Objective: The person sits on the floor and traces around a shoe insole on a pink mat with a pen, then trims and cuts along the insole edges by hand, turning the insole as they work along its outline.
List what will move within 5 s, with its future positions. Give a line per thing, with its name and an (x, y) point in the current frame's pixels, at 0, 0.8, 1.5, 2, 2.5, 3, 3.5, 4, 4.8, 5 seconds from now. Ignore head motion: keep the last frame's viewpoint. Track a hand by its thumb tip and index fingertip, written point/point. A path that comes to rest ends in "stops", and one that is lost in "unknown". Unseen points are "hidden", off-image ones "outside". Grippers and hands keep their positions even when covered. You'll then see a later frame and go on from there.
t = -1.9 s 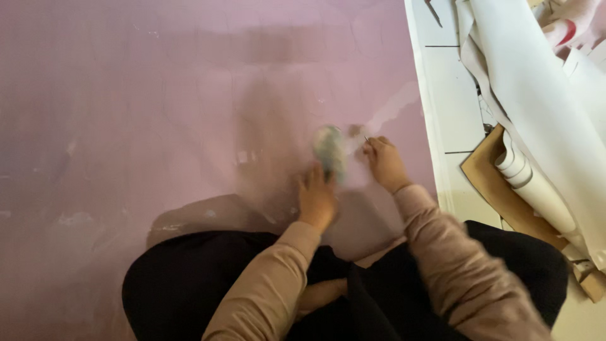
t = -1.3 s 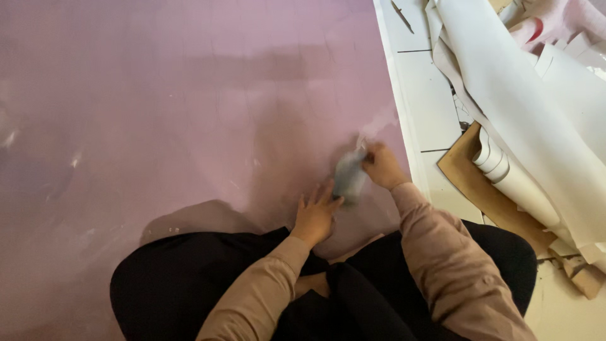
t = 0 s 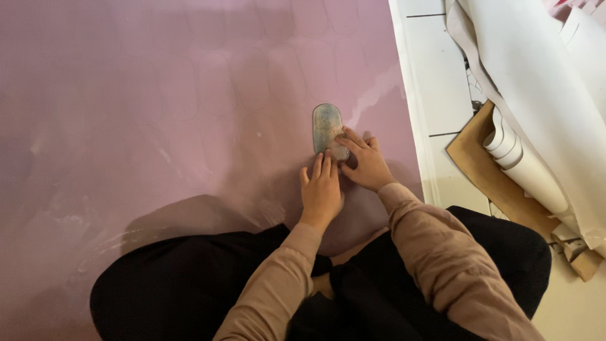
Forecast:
blue-green insole template: (329, 132) (336, 128) (337, 132) (338, 134) (339, 136) (373, 129) (359, 131) (357, 128) (351, 133) (358, 131)
left hand: (337, 189)/(333, 159) (353, 180)/(344, 162) (347, 172)/(345, 168) (336, 165)/(340, 156) (347, 190)/(348, 159) (337, 183)/(340, 160) (323, 179)/(320, 151) (362, 179)/(363, 152) (375, 177)/(368, 159) (373, 175)/(365, 155)
right hand: (336, 162)/(329, 133) (313, 123)/(315, 137) (355, 138)/(352, 140) (341, 95)/(338, 107) (339, 114)/(331, 93) (385, 141)/(382, 127) (364, 162)/(355, 128) (363, 165)/(356, 126) (345, 114)/(340, 118) (361, 87)/(355, 92)

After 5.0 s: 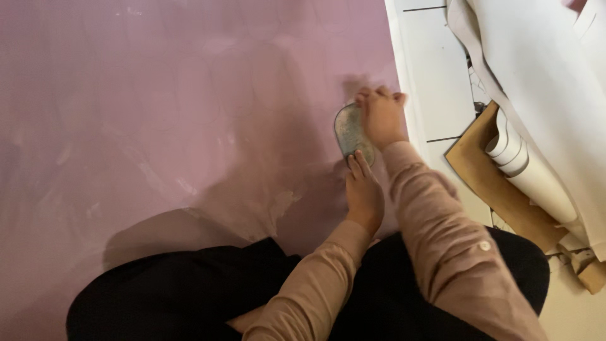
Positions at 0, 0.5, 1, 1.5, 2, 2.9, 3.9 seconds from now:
blue-green insole template: (353, 134) (351, 134) (347, 133) (386, 161) (380, 136) stops
left hand: (370, 180)/(361, 158) (354, 170)/(363, 150) (339, 166)/(352, 138) (367, 204)/(379, 181) (350, 188)/(342, 157) (359, 182)/(355, 154) (379, 193)/(382, 156)
right hand: (353, 90)/(347, 95) (361, 158)/(357, 151) (362, 148)/(356, 149) (389, 141)/(394, 119) (392, 173)/(383, 142) (390, 167)/(383, 136) (400, 148)/(400, 139)

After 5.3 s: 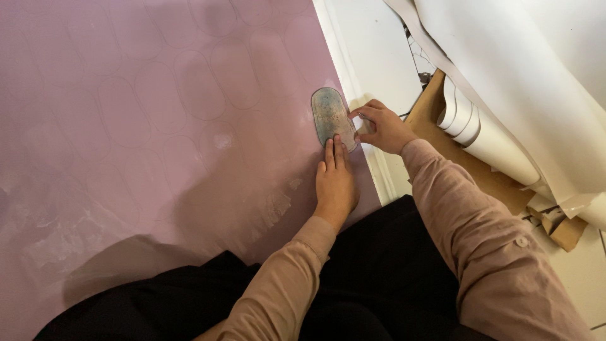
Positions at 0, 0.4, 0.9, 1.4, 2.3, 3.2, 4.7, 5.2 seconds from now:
blue-green insole template: (332, 119) (332, 119) (331, 118) (327, 124) (331, 114) (282, 161) (254, 173) (251, 171)
thin pen: hidden hidden hidden hidden (353, 132) hidden (300, 207) (316, 213)
left hand: (347, 175)/(341, 144) (347, 177)/(341, 145) (349, 170)/(343, 146) (350, 169)/(343, 145) (324, 155)/(337, 126) (296, 212)/(295, 195) (241, 186)/(225, 162) (265, 274)/(263, 268)
right hand: (351, 142)/(344, 115) (350, 142)/(343, 115) (346, 123)/(336, 116) (312, 88)/(307, 93) (337, 145)/(333, 144) (296, 170)/(293, 141) (258, 216)/(254, 201) (289, 299)/(290, 283)

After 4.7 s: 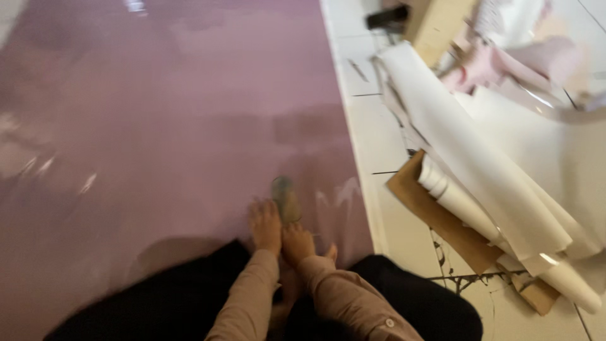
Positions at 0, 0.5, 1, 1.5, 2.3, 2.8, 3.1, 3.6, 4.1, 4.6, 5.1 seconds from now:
blue-green insole template: (286, 200) (284, 198) (284, 198) (254, 230) (256, 230) (253, 231) (252, 231) (256, 229) (267, 225) (265, 227) (257, 226)
thin pen: (312, 235) (323, 243) (335, 250) (322, 250) (303, 250) (304, 250) (304, 250) (302, 250) (268, 230) (266, 233) (264, 236)
left hand: (274, 208)/(269, 190) (271, 289)/(270, 286) (222, 278)/(224, 265) (245, 260)/(245, 240) (234, 261)/(226, 242) (231, 262)/(224, 245) (238, 262)/(234, 244) (268, 274)/(269, 257) (288, 273)/(281, 250) (283, 278)/(279, 260) (255, 232)/(265, 237)
right hand: (280, 232)/(280, 222) (285, 313)/(289, 303) (296, 240)/(297, 225) (258, 235)/(267, 218) (268, 261)/(266, 237) (266, 261)/(265, 238) (264, 261)/(265, 239) (269, 255)/(270, 232) (250, 241)/(252, 246) (253, 197)/(256, 199) (249, 241)/(248, 242)

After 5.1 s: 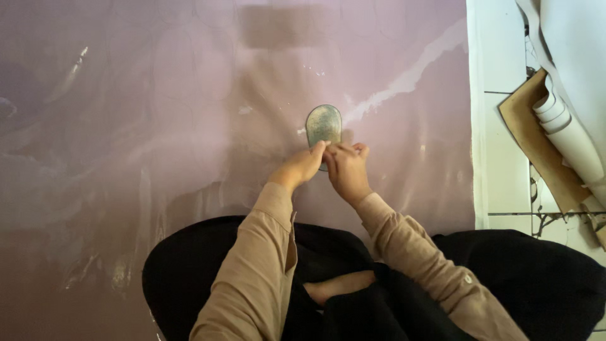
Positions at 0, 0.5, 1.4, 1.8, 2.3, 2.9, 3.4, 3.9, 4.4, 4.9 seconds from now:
blue-green insole template: (324, 134) (321, 135) (359, 136) (353, 139) stops
thin pen: (345, 149) (367, 156) (404, 169) (405, 165) (406, 165) (409, 167) hidden hidden hidden hidden
left hand: (324, 142)/(324, 148) (322, 155)/(322, 141) (361, 214)/(362, 205) (352, 214)/(353, 208) (351, 211)/(352, 205) (351, 198)/(353, 170) (363, 197)/(357, 178) (367, 169)/(358, 148) (340, 165)/(354, 146) (353, 178)/(356, 161)
right hand: (325, 153)/(321, 153) (354, 138)/(353, 148) (358, 172)/(360, 141) (356, 174)/(357, 148) (355, 174)/(356, 148) (360, 170)/(359, 146) (348, 139)/(342, 141) (382, 110)/(377, 122) (362, 137)/(360, 148) (383, 96)/(374, 109)

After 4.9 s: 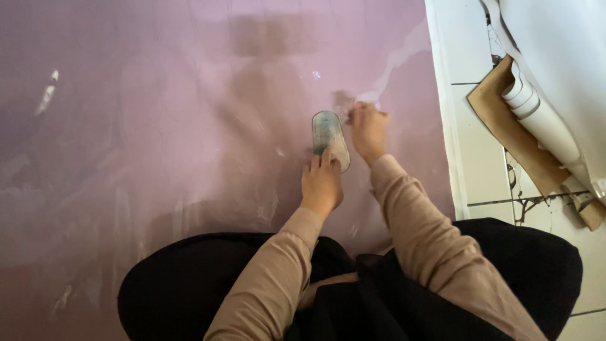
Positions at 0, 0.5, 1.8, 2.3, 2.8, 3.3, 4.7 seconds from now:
blue-green insole template: (329, 140) (373, 177) (356, 139) (352, 137) (354, 143) (358, 138) (397, 131)
thin pen: hidden hidden (411, 168) (403, 166) (395, 164) (387, 162) hidden
left hand: (333, 180)/(335, 162) (349, 214)/(361, 202) (358, 210)/(358, 201) (364, 194)/(361, 167) (373, 192)/(368, 172) (353, 179)/(364, 151) (335, 175)/(334, 152)
right hand: (350, 97)/(344, 110) (388, 162)/(397, 147) (361, 171)/(362, 146) (374, 152)/(367, 151) (356, 104)/(350, 107) (372, 169)/(365, 168) (406, 149)/(399, 141)

